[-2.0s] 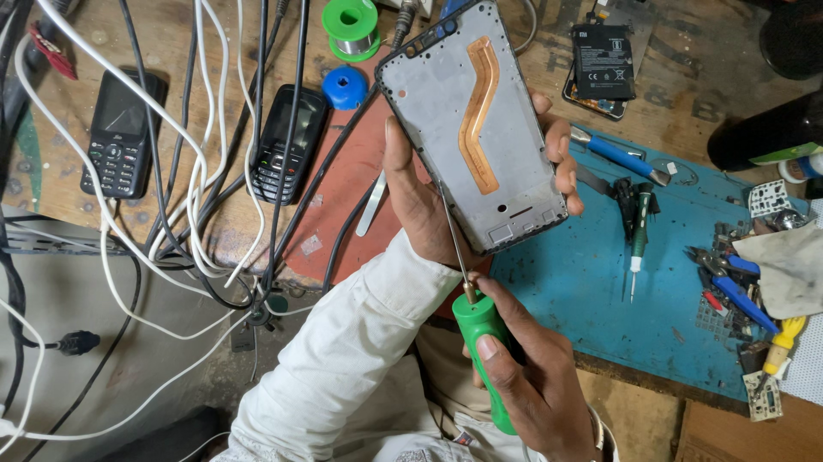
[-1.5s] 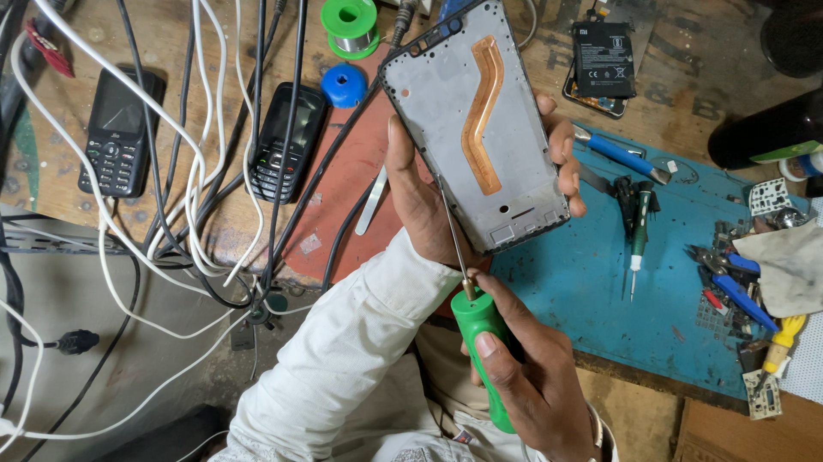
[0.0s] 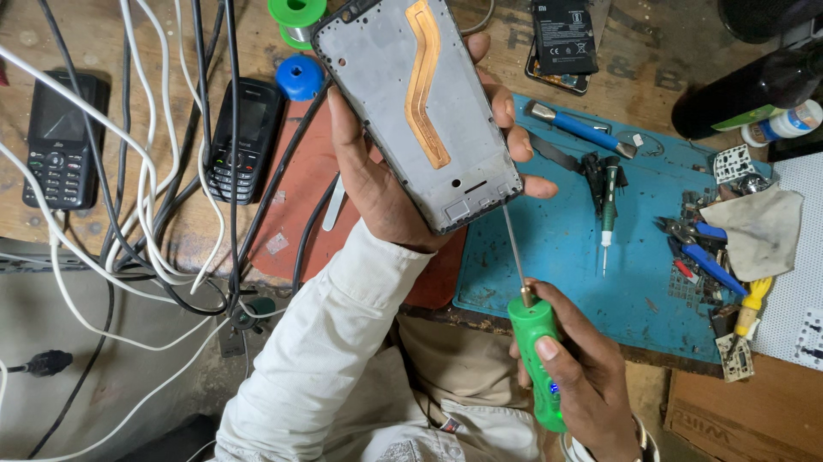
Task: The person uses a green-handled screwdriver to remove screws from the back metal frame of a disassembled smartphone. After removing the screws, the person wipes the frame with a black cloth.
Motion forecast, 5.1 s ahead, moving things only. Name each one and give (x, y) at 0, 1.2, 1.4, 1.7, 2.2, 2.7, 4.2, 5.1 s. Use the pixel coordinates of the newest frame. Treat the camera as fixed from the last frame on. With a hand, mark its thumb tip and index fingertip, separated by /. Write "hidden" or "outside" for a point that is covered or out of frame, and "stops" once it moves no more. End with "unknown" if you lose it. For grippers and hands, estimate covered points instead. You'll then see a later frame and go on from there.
smartphone metal frame with copper strip: (418, 105) (433, 104) (441, 108) (442, 109) (455, 113) (478, 120) (495, 129) (513, 140)
green-handled screwdriver: (532, 323) (560, 304) (556, 299) (557, 299) (556, 301) (558, 300) (561, 301) (565, 301)
left hand: (318, 96)/(468, 62) (337, 87)/(487, 64) (351, 84)/(495, 64) (353, 81)/(503, 68) (368, 80)/(516, 88) (387, 79)/(534, 75) (421, 85)/(522, 74) (445, 88)/(540, 83)
right hand: (544, 342)/(534, 287) (557, 335)/(570, 283) (550, 330)/(569, 278) (551, 327)/(569, 285) (551, 331)/(565, 287) (551, 331)/(567, 291) stops

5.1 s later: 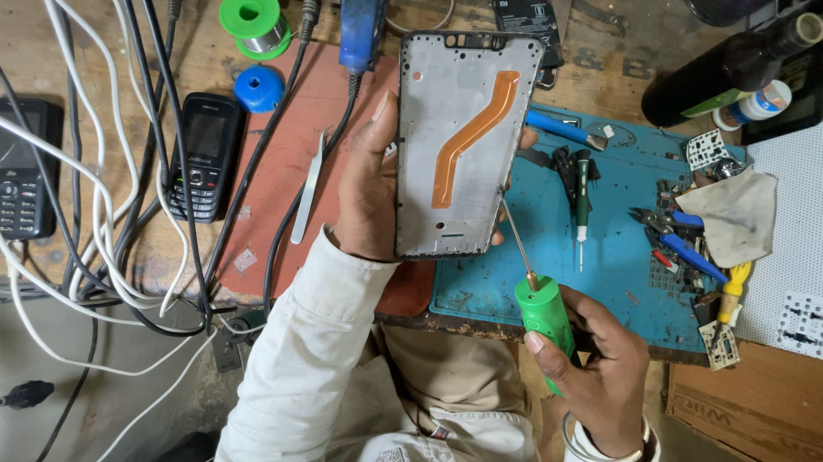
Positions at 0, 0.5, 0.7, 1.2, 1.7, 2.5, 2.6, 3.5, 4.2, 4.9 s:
smartphone metal frame with copper strip: (462, 144) (466, 145) (468, 146) (458, 156) (453, 162) (454, 167) (455, 167) (463, 174) (455, 184) (415, 154)
left hand: (380, 96)/(488, 83) (385, 98)/(489, 82) (385, 98)/(489, 89) (374, 99)/(485, 91) (363, 98)/(483, 98) (366, 103)/(483, 108) (371, 108)/(454, 90) (371, 108)/(424, 98) (341, 114)/(492, 129) (274, 104)/(448, 108)

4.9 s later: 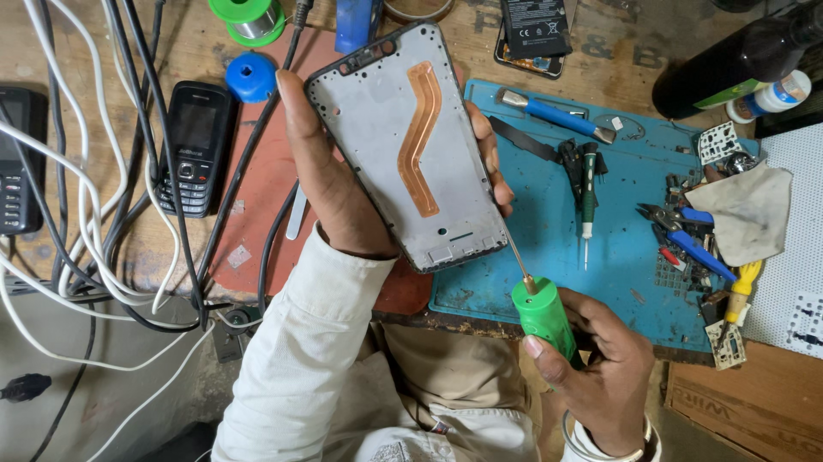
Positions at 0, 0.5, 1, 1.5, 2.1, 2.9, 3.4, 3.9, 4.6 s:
smartphone metal frame with copper strip: (414, 149) (418, 153) (417, 153) (423, 156) (431, 163) (417, 159) (384, 145) (379, 142) (374, 142)
green-handled screwdriver: (538, 303) (537, 304) (539, 304) (539, 304) (541, 303) (558, 298) (531, 302) stops
left hand: (263, 95)/(450, 100) (274, 97)/(462, 116) (276, 93)/(457, 114) (282, 96)/(463, 107) (297, 97)/(477, 109) (280, 98)/(468, 133) (240, 84)/(425, 115) (228, 90)/(422, 103) (219, 93)/(423, 99)
right hand: (533, 337)/(550, 291) (533, 337)/(548, 293) (533, 336)/(550, 293) (533, 335)/(550, 294) (534, 334)/(554, 292) (550, 327)/(562, 289) (526, 337)/(542, 292) stops

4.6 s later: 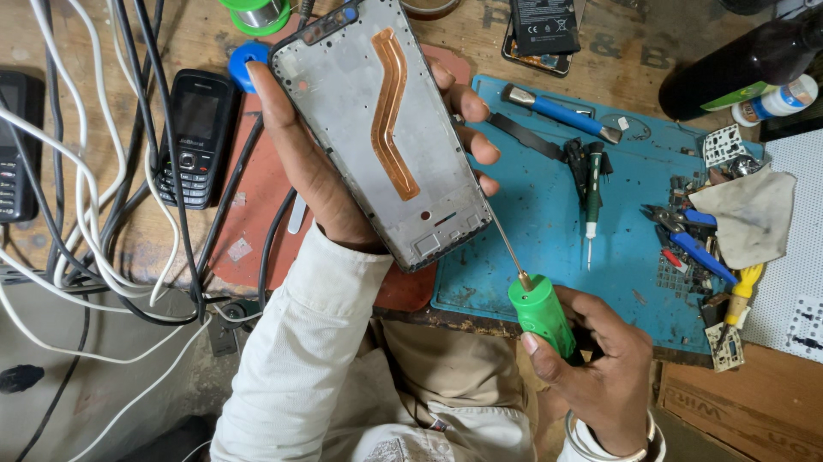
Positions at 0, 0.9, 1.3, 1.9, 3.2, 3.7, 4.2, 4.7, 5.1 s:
smartphone metal frame with copper strip: (383, 135) (381, 135) (378, 134) (415, 148) (446, 176) (452, 179) (447, 181) (453, 186) (457, 189)
left hand: (225, 81)/(435, 92) (228, 83)/(437, 89) (222, 86)/(434, 90) (282, 89)/(462, 88) (347, 83)/(425, 56) (347, 91)/(505, 115) (358, 101)/(391, 60) (364, 104)/(405, 74) (370, 102)/(416, 101)

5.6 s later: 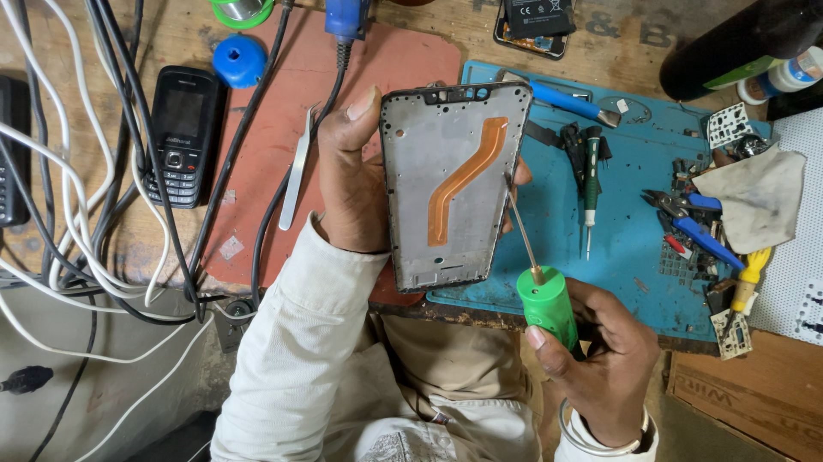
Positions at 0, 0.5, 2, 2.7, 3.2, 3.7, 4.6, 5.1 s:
smartphone metal frame with copper strip: (450, 186) (425, 168) (431, 173) (434, 175) (435, 177) (436, 176) (444, 183) (438, 186)
left hand: (361, 103)/(403, 104) (309, 82)/(476, 94) (335, 90)/(440, 98) (339, 90)/(375, 78) (339, 90)/(374, 100) (338, 100)/(367, 97) (361, 108)/(460, 122) (352, 99)/(376, 110)

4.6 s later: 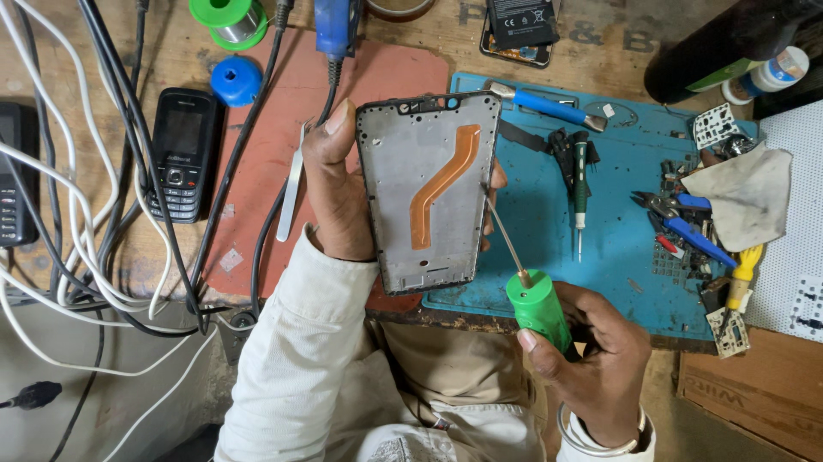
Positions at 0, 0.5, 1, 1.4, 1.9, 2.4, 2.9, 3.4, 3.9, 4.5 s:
smartphone metal frame with copper strip: (427, 193) (428, 195) (429, 197) (433, 200) (415, 186) (422, 192) (426, 194) (403, 174) (412, 187) (373, 232)
green-handled screwdriver: (532, 296) (533, 296) (533, 296) (536, 296) (529, 297) (530, 297) (532, 297) (542, 298) (527, 293) (514, 298)
left hand: (344, 125)/(440, 134) (341, 114)/(365, 123) (346, 108)/(376, 120) (357, 109)/(381, 126) (316, 107)/(355, 107) (330, 103)/(355, 121) (335, 105)/(391, 115) (289, 92)/(452, 123) (313, 99)/(459, 108) (289, 158)/(390, 147)
right hand: (526, 329)/(540, 284) (528, 329)/(542, 286) (529, 330)/(541, 284) (530, 328)/(544, 283) (525, 329)/(539, 286) (527, 330)/(540, 287) (530, 329)/(542, 287) (541, 327)/(550, 281) (523, 325)/(536, 282) (512, 342)/(529, 291)

